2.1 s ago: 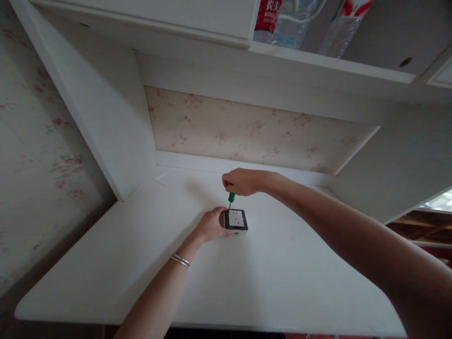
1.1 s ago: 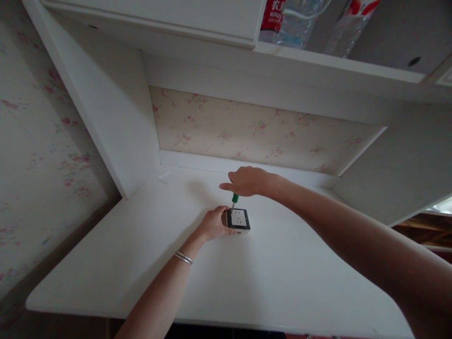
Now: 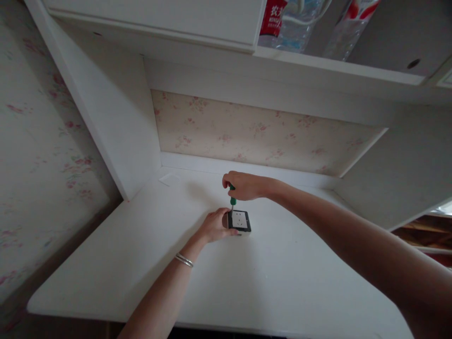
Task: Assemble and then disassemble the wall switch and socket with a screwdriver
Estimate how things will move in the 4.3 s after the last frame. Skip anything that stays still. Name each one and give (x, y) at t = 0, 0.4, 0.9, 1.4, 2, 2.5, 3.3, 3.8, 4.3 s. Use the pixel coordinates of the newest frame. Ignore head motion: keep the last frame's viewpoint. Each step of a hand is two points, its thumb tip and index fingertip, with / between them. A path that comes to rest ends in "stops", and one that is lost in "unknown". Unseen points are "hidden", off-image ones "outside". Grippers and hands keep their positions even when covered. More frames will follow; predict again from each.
green-handled screwdriver: (233, 200) (233, 199) (234, 198) (233, 198) (234, 199) (234, 197) (232, 200) (250, 186) (264, 213)
right hand: (230, 193)/(225, 188) (230, 194)/(225, 189) (228, 190)/(232, 188) (230, 194)/(226, 189) (232, 195)/(227, 189) (231, 190)/(229, 187) (229, 193)/(226, 187) (264, 174)/(261, 174) (263, 217)/(262, 218)

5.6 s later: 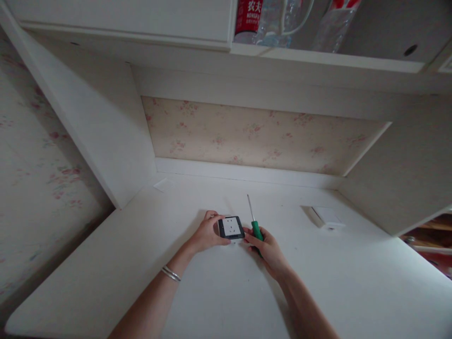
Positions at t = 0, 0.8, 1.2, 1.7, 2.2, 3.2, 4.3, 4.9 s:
green-handled screwdriver: (255, 224) (253, 224) (254, 225) (259, 224) (262, 223) (274, 224) (268, 224) (265, 224)
white socket panel with dark frame: (231, 227) (231, 228) (230, 225) (232, 223) (236, 229) (249, 222) (242, 227) (240, 228)
white socket mounting box: (234, 241) (235, 242) (234, 241) (231, 238) (224, 232) (228, 228) (226, 212) (226, 212)
left hand: (229, 245)/(227, 220) (231, 245)/(225, 218) (231, 242)/(225, 214) (232, 240)/(226, 212) (236, 245)/(231, 217) (225, 245)/(222, 219) (230, 226)/(233, 228) (232, 229)/(236, 226)
right hand: (247, 234)/(246, 228) (245, 235)/(246, 229) (244, 237)/(245, 228) (249, 234)/(249, 226) (251, 231)/(252, 223) (262, 227)/(269, 225) (256, 230)/(262, 227) (253, 232)/(258, 227)

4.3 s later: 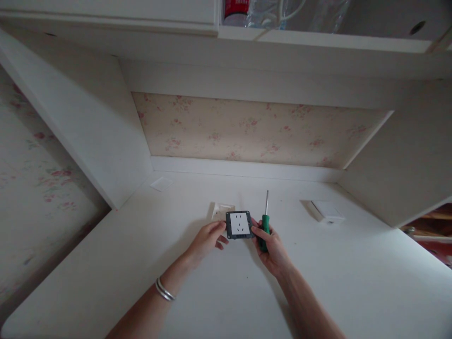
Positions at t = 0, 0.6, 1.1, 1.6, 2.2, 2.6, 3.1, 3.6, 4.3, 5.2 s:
green-handled screwdriver: (266, 220) (263, 220) stops
right hand: (254, 227)/(260, 224) (251, 229)/(256, 223) (249, 229)/(255, 224) (248, 231)/(252, 226) (247, 231)/(250, 228) (247, 231)/(252, 227) stops

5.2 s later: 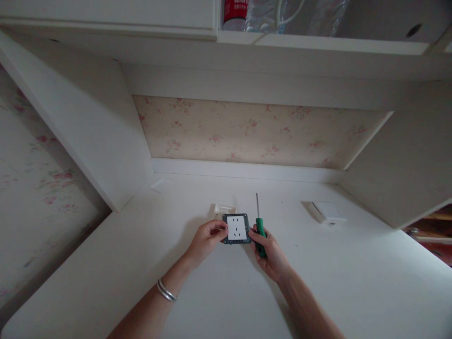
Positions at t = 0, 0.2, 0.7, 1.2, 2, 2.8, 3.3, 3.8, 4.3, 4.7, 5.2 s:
green-handled screwdriver: (260, 223) (260, 223) (258, 224) (259, 224) (256, 224) (246, 229) (246, 228) stops
white socket panel with dark frame: (237, 228) (237, 228) (235, 228) (236, 229) (233, 232) (230, 240) (231, 240) (231, 241) (230, 241) (229, 246) (230, 245)
left hand: (230, 231)/(228, 229) (230, 231)/(229, 229) (229, 230)/(229, 226) (229, 230)/(229, 227) (232, 234)/(235, 231) (231, 238)/(234, 238) (233, 237)/(235, 236) (234, 240)/(237, 237) stops
right hand: (250, 232)/(254, 228) (249, 232)/(254, 228) (249, 234)/(253, 229) (248, 236)/(253, 230) (246, 237)/(250, 232) (236, 244)/(239, 235) (236, 244)/(241, 237) (238, 243)/(243, 237) (239, 244)/(245, 236) (239, 247)/(243, 239) (238, 243)/(242, 236)

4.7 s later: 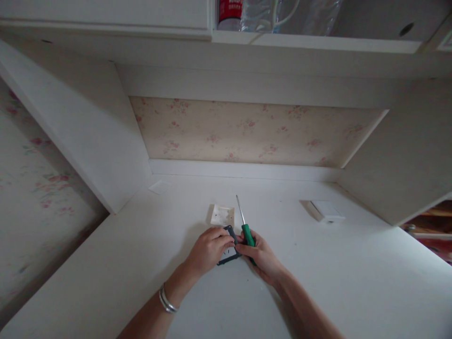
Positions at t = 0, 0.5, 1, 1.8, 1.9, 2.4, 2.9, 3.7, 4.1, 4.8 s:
green-handled screwdriver: (246, 229) (248, 228) (249, 228) (248, 228) (248, 228) (248, 228) (248, 226) (249, 227) (252, 226) (257, 225)
white socket panel with dark frame: (228, 247) (229, 246) (230, 247) (228, 248) (229, 247) (229, 246) (231, 245) (229, 247) (231, 244) (230, 238)
right hand: (237, 247)/(242, 239) (237, 243)/(241, 236) (239, 243)/(245, 237) (240, 244)/(245, 237) (240, 243)/(245, 237) (239, 241)/(243, 235) (239, 241)/(242, 235) (239, 240)/(245, 238) (239, 238)/(242, 236) (243, 233)/(246, 232)

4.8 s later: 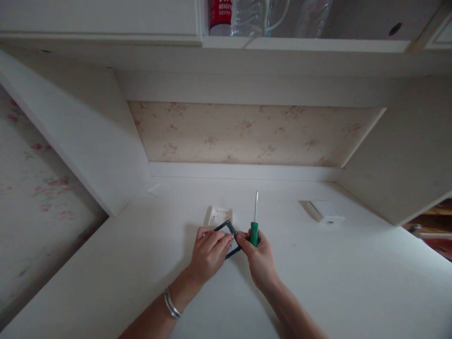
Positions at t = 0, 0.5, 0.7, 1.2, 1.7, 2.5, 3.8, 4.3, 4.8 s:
green-handled screwdriver: (254, 226) (257, 226) (258, 226) (259, 225) (260, 226) (256, 229) (253, 227) (254, 227) (271, 224)
white socket panel with dark frame: (227, 239) (231, 238) (232, 239) (235, 235) (233, 233) (229, 236) (143, 195) stops
white socket mounting box: (220, 216) (220, 216) (220, 216) (220, 216) (220, 216) (220, 216) (220, 216) (235, 219) (235, 214)
left hand: (230, 241)/(235, 237) (193, 216)/(193, 215) (170, 207)/(169, 209) (164, 199)/(162, 203) (180, 215)/(182, 215) (218, 244)/(219, 241) (143, 200)/(145, 208) (220, 225)/(222, 224) (237, 230)/(237, 231)
right hand: (240, 235)/(243, 233) (242, 233)/(249, 234) (243, 233)/(249, 234) (245, 231)/(252, 232) (246, 230)/(253, 230) (243, 232)/(250, 233) (243, 230)/(246, 235) (245, 230)/(247, 235) (259, 225)/(263, 230)

